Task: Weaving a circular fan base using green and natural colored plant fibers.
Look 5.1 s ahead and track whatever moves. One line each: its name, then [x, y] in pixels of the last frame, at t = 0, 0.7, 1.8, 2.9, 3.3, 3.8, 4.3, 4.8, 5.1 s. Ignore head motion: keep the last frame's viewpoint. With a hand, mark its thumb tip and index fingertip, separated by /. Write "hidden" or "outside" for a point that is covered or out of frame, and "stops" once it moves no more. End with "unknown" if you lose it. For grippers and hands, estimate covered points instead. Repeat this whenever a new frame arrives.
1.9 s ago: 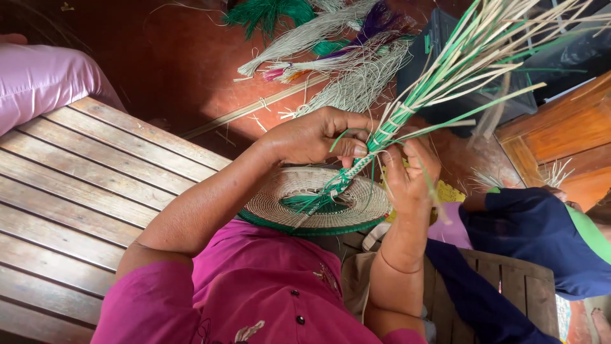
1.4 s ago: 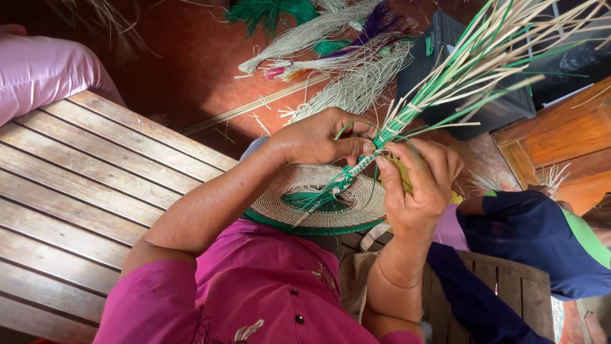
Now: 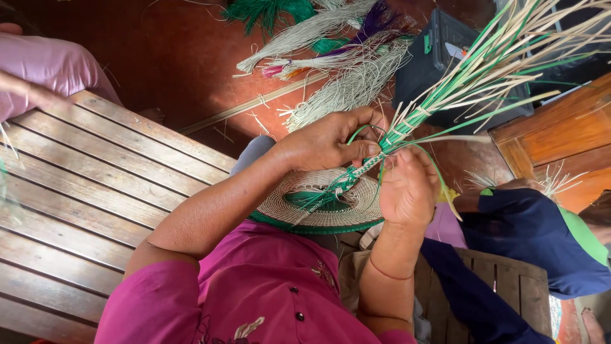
left hand: [378, 151]/[387, 135] [385, 154]/[374, 166] [374, 145]/[361, 153] [364, 154]/[373, 152] [366, 159]/[389, 140] [365, 149]/[360, 160] [375, 153]/[369, 163] [373, 152]/[361, 163] [373, 151]/[369, 161]
right hand: [403, 153]/[406, 151] [385, 175]/[374, 166] [363, 203]/[374, 188] [372, 171]/[375, 160] [395, 142]/[389, 145] [369, 182]/[380, 180] [376, 165]/[375, 158] [363, 162]/[385, 156] [376, 156]/[373, 153]

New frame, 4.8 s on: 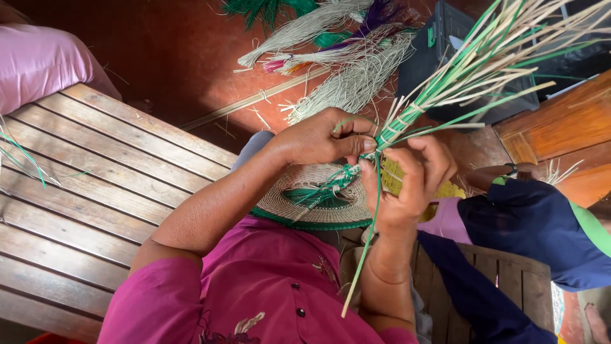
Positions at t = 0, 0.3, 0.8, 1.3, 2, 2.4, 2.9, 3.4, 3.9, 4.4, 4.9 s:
green and natural woven fan with fiber handle: [337, 183] [338, 184] [335, 183] [336, 180] [331, 182] [334, 187] [327, 179] [327, 182] [328, 179] [328, 179] [326, 150]
left hand: [375, 147]/[363, 158] [375, 146]/[371, 157] [369, 136]/[355, 147] [371, 136]/[360, 149] [368, 139]/[346, 149] [368, 133]/[360, 135] [335, 129]/[349, 131] [341, 133]/[352, 129] [339, 136]/[330, 143] [343, 132]/[328, 139] [349, 94]/[338, 110]
right hand: [365, 157]/[387, 151] [378, 151]/[374, 148] [395, 144]/[401, 132] [386, 128]/[393, 125] [361, 155]/[357, 150] [382, 132]/[383, 125] [363, 142]/[361, 135] [337, 148]/[360, 118] [347, 152]/[340, 148] [347, 140]/[346, 132] [376, 132]/[367, 118]

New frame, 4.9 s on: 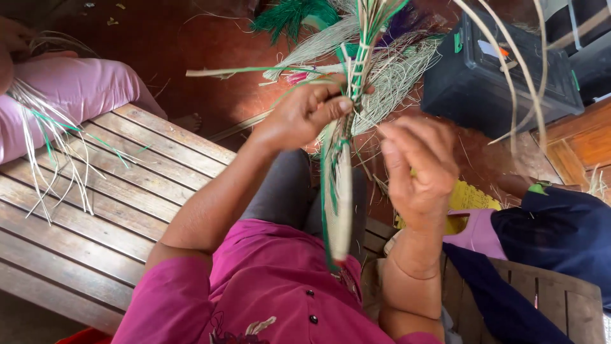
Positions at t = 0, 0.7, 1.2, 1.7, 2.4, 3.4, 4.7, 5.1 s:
green and natural woven fan with fiber handle: [340, 158] [339, 175] [340, 172] [341, 174] [340, 175] [339, 179] stops
left hand: [362, 103]/[352, 118] [354, 141]/[375, 132] [358, 131]/[369, 132] [365, 135]/[373, 133] [364, 134]/[366, 136] [364, 127]/[355, 141] [365, 134]/[360, 143] [359, 127]/[360, 131]
right hand: [389, 139]/[380, 126] [377, 128]/[380, 136] [357, 134]/[373, 119] [372, 135]/[375, 119] [372, 138]/[372, 133] [364, 144]/[368, 133] [363, 127]/[359, 133] [403, 151]/[395, 137]

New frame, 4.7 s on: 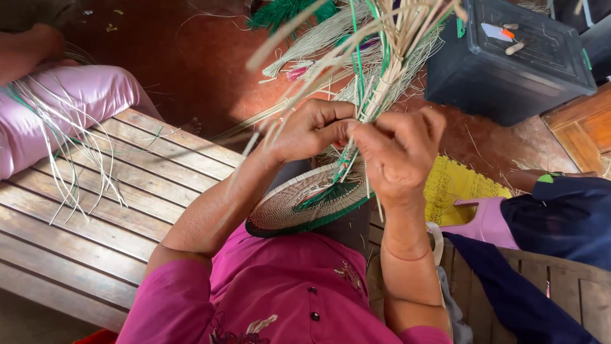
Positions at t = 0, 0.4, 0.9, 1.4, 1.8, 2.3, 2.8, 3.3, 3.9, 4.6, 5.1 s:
green and natural woven fan with fiber handle: [336, 179] [334, 177] [334, 183] [332, 188] [335, 185] [331, 183] [330, 183] [335, 194] [330, 177] stops
left hand: [359, 127]/[355, 137] [352, 121]/[353, 125] [348, 125]/[360, 124] [350, 137]/[359, 140] [355, 138]/[368, 132] [351, 132]/[347, 147] [353, 131]/[346, 149] [361, 141]/[361, 115] [331, 126]/[350, 104] [340, 141]/[353, 127] [334, 129]/[339, 134]
right hand: [354, 121]/[350, 128] [395, 144]/[386, 129] [373, 138]/[373, 124] [372, 139]/[384, 131] [355, 130]/[350, 129] [350, 145]/[344, 144] [345, 153]/[343, 153] [373, 115]/[363, 116] [355, 136]/[353, 129] [333, 157]/[349, 122] [328, 149]/[326, 150]

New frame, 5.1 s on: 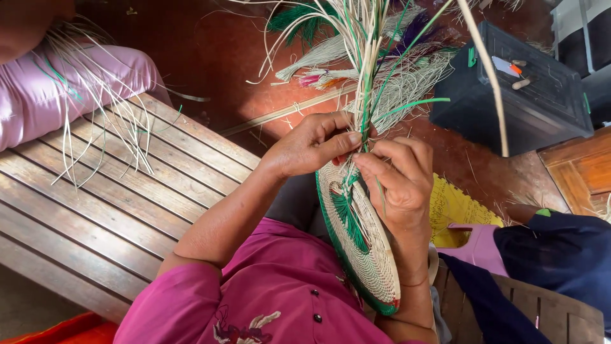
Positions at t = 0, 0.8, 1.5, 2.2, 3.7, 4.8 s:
left hand: [361, 139]/[363, 144] [384, 120]/[409, 98] [361, 131]/[374, 122] [371, 136]/[365, 143] [376, 146]/[380, 150] [378, 144]/[370, 153]
right hand: [355, 157]/[353, 157] [407, 136]/[405, 124] [363, 154]/[389, 122] [379, 141]/[371, 139] [379, 149]/[387, 147] [387, 156]/[381, 154]

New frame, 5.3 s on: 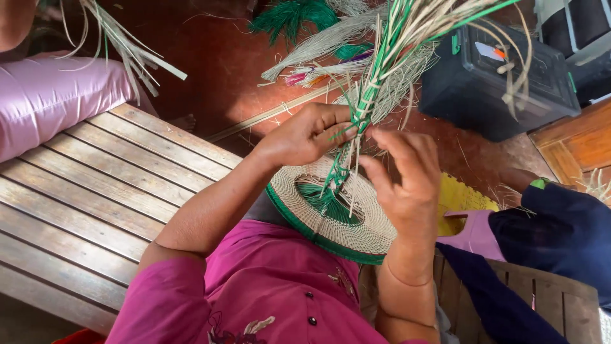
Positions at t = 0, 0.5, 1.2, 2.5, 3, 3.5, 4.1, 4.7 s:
green and natural woven fan with fiber handle: [335, 183] [330, 185] [325, 191] [320, 188] [324, 185] [335, 176] [343, 179] [346, 177]
left hand: [357, 132]/[354, 145] [342, 139]/[350, 147] [330, 130]/[334, 133] [333, 131]/[330, 144] [335, 135]/[337, 131] [329, 123]/[319, 137] [348, 129]/[359, 124] [363, 130]/[372, 120]
right hand: [360, 153]/[374, 128] [345, 155]/[335, 155] [362, 136]/[364, 122] [318, 152]/[320, 150] [341, 133]/[333, 130] [359, 125]/[356, 114] [364, 124]/[370, 119] [375, 115]/[374, 115]

